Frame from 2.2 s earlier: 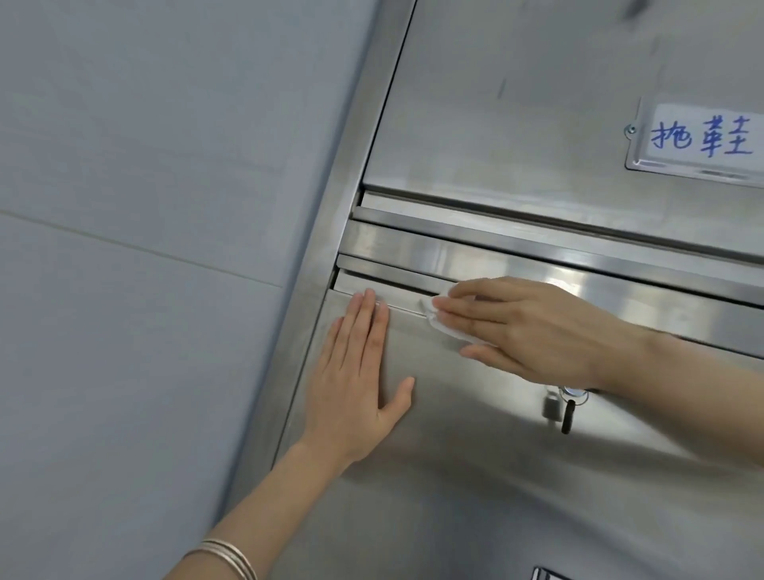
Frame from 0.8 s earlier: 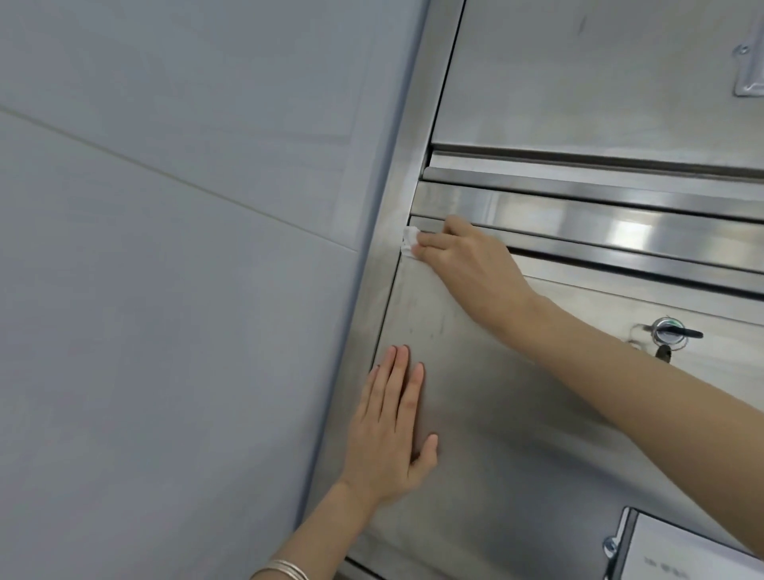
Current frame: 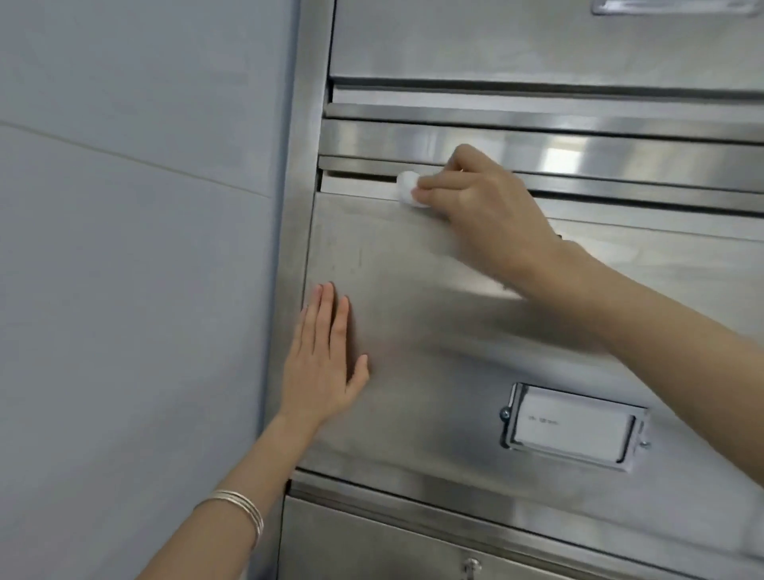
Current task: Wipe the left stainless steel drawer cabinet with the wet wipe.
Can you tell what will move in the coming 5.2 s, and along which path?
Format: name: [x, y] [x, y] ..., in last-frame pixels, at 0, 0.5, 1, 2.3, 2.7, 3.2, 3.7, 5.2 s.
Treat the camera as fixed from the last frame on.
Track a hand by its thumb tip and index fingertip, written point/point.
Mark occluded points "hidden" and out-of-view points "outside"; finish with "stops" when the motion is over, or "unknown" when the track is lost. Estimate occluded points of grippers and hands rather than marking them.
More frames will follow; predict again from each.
white wet wipe: [408, 188] [687, 399] [673, 472] [517, 553] outside [600, 575] outside [288, 497]
left hand: [362, 350]/[336, 297] [463, 450]/[473, 395] [512, 543]/[517, 482] outside/[482, 531] outside/[483, 529] outside/[485, 532] outside/[484, 533] [299, 551]/[274, 499]
right hand: [440, 195]/[422, 190] [729, 424]/[712, 402] [697, 487]/[689, 475] [544, 561]/[528, 552] outside outside/[610, 575] outside [308, 494]/[305, 509]

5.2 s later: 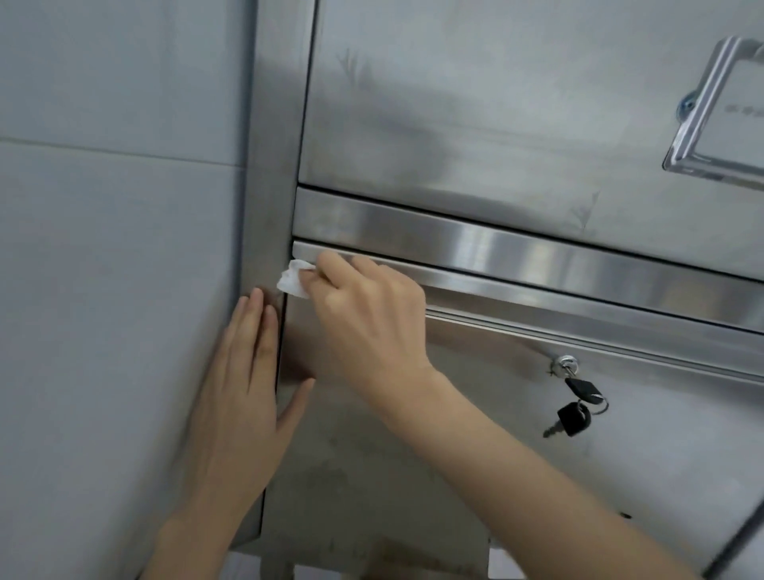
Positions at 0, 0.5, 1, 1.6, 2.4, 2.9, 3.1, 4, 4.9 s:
white wet wipe: [295, 279] [665, 351] [706, 365] outside outside outside outside outside outside
left hand: [310, 366]/[263, 303] [529, 360]/[504, 290] [644, 406]/[613, 340] [757, 442]/[742, 361] outside outside outside outside outside
right hand: [328, 277]/[325, 295] [683, 365]/[669, 357] [760, 366]/[728, 356] outside outside outside outside outside outside

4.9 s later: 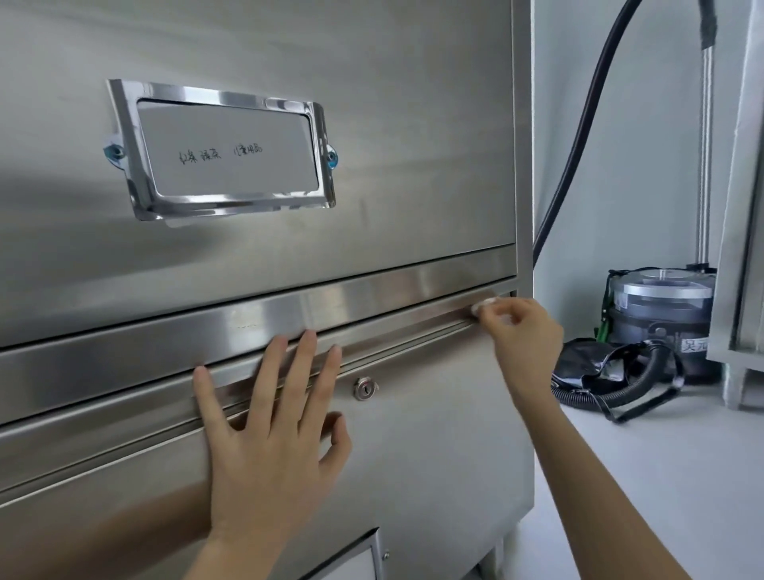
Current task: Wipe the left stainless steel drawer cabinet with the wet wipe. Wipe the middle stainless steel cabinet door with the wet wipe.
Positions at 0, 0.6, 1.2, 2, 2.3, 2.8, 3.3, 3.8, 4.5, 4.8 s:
white wet wipe: [483, 306] [489, 305] [424, 321] hidden hidden hidden hidden hidden hidden hidden
left hand: [326, 406]/[321, 341] [325, 402]/[320, 340] [313, 487]/[307, 392] unknown
right hand: [479, 305]/[475, 308] [484, 303]/[488, 309] [429, 326]/[429, 328] unknown

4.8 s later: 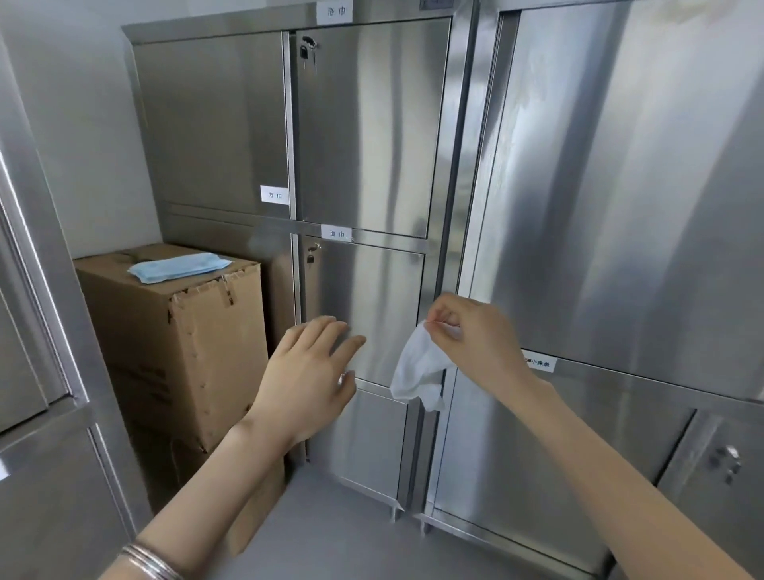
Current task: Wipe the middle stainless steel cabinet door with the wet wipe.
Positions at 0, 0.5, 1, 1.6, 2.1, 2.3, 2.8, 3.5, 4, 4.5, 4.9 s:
white wet wipe: [420, 365] [339, 268] [316, 236] [322, 191] [326, 187] [324, 188] [313, 190] [251, 131] [260, 122] [261, 109] [262, 102]
stainless steel cabinet door with lock: [368, 132] [368, 132] [368, 132] [368, 132] [368, 132] [364, 131] [359, 130] [323, 123] stops
left hand: [344, 372]/[349, 350] [275, 270]/[287, 261] [254, 250]/[267, 245] [276, 216]/[284, 200] [298, 201]/[291, 171] [293, 201]/[282, 168] [290, 197]/[277, 166] [264, 204]/[248, 166] [265, 202]/[252, 165] [258, 164]/[255, 149] [261, 160]/[240, 112]
right hand: [430, 324]/[429, 325] [355, 236]/[352, 238] [327, 212]/[325, 213] [333, 172]/[331, 172] [338, 170]/[334, 169] [335, 170]/[331, 169] [321, 169]/[318, 169] [255, 131]/[254, 121] [265, 131]/[259, 110] [267, 114]/[264, 106] [267, 116]/[262, 99]

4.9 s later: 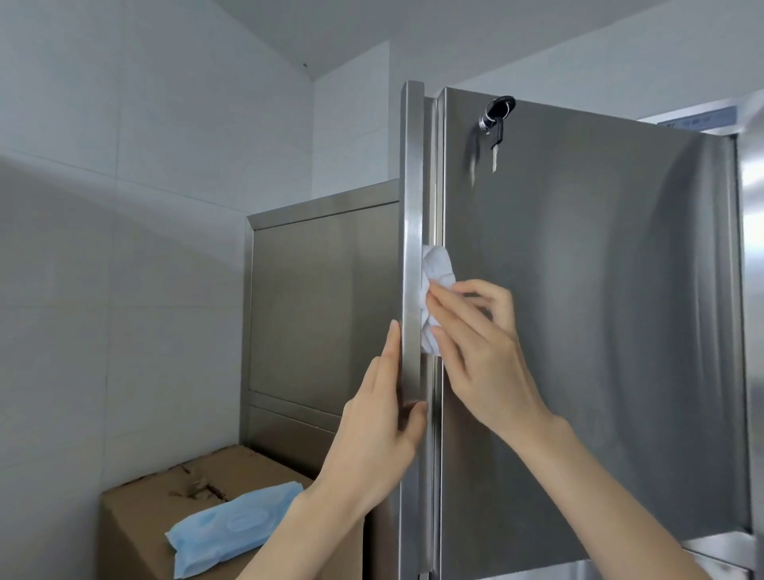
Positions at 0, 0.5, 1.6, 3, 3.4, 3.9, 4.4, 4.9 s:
white wet wipe: [434, 293] [434, 248] [424, 125] [426, 323] [414, 357] [409, 413] [406, 471] [422, 545]
stainless steel cabinet door with lock: [583, 332] [578, 339] [562, 343] [573, 319] [568, 314] [561, 320] [559, 323] [548, 311]
left hand: [423, 399]/[399, 319] [423, 396]/[392, 315] [419, 393]/[394, 315] [422, 217]/[409, 229] [416, 269]/[399, 290] [422, 298]/[414, 307] [415, 298]/[411, 306] [401, 301]/[402, 320]
right hand: [442, 318]/[434, 289] [433, 278]/[429, 262] [447, 140]/[429, 126] [438, 324]/[438, 326] [402, 356]/[411, 357] [411, 422]/[403, 414] [408, 473]/[400, 469] [430, 563]/[419, 552]

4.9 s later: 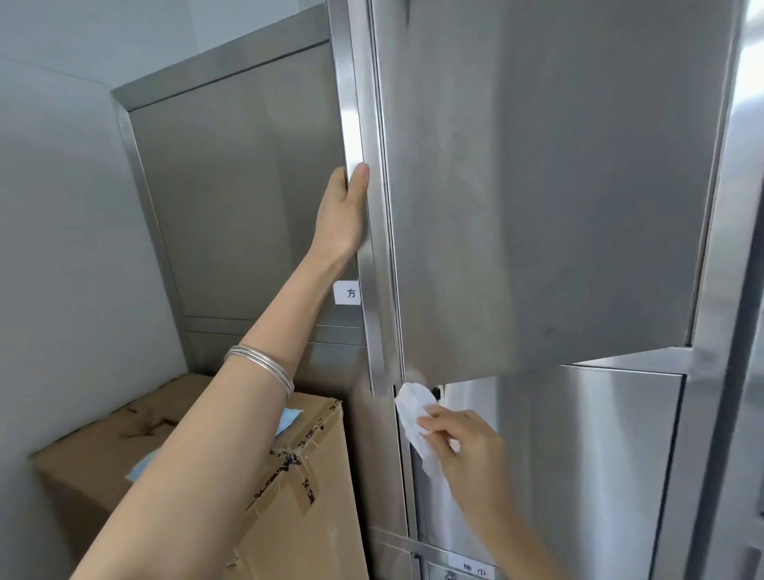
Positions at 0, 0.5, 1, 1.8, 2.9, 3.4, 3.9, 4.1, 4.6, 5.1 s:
white wet wipe: [418, 421] [454, 296] [435, 274] [450, 378] [443, 552] [431, 555] outside outside [451, 573] [453, 553]
stainless steel cabinet door with lock: [537, 155] [505, 168] [481, 180] [622, 404] stops
stainless steel cabinet door with lock: [543, 472] [543, 472] [543, 472] [543, 472] [591, 559] outside outside outside outside outside
left hand: [361, 165]/[366, 189] [369, 214]/[348, 183] [383, 214]/[375, 188] [411, 394]/[388, 346] outside outside/[417, 569] outside outside outside outside
right hand: [427, 434]/[417, 427] [466, 300]/[462, 295] [446, 276]/[441, 272] [456, 378]/[451, 374] [460, 545]/[447, 539] [433, 550]/[424, 541] outside outside [462, 577]/[442, 570] [476, 556]/[465, 545]

